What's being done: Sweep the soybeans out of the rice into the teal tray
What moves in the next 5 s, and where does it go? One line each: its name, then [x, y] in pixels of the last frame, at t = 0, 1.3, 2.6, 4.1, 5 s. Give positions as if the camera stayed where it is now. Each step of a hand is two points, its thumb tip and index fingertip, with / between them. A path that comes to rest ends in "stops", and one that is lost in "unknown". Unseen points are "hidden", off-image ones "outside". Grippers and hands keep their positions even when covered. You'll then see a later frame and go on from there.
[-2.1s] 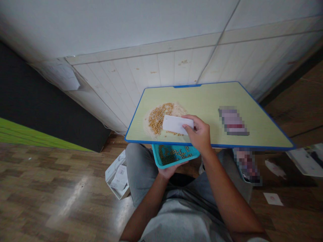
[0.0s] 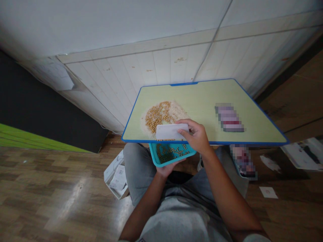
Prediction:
white plastic card: [172, 132] [172, 133] [190, 117] [172, 132] [179, 125]
right hand: [178, 130]/[174, 125] [177, 131]/[175, 126] [196, 119]/[200, 112] [177, 129]/[175, 124] [185, 127]/[183, 119]

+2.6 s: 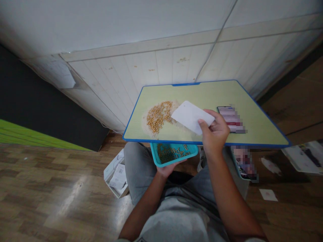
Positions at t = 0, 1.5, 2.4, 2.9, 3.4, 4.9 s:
white plastic card: [192, 118] [173, 132] [181, 125] [184, 116] [182, 115] [180, 116]
right hand: [198, 119]/[202, 112] [179, 129]/[177, 124] [187, 127]/[185, 120] [190, 119]/[188, 111] [187, 118]/[184, 111] [185, 118]/[180, 111]

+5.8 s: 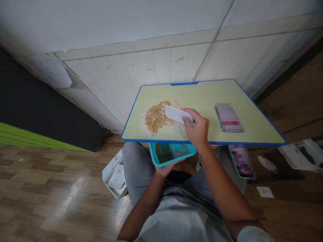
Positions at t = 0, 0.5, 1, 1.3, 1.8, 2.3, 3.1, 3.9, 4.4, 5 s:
white plastic card: [179, 116] [178, 115] [178, 118] [179, 117] [179, 118] [180, 119] [178, 121] [177, 119] [173, 122] [175, 120]
right hand: [184, 117]/[179, 111] [184, 117]/[179, 111] [184, 119]/[179, 113] [184, 118]/[179, 112] [185, 120]/[181, 113] [186, 122]/[182, 115] [183, 123]/[180, 116] [183, 121]/[180, 114] [179, 124]/[176, 116] [181, 121]/[178, 115]

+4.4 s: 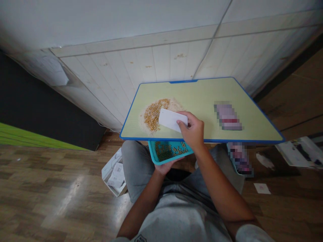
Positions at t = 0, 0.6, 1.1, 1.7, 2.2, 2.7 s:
white plastic card: [173, 120] [174, 118] [172, 119] [171, 123] [170, 127] [171, 131]
right hand: [178, 122]/[175, 114] [180, 119]/[177, 113] [178, 120]/[174, 114] [176, 123]/[173, 117] [176, 126]/[173, 122] [176, 128]/[173, 125]

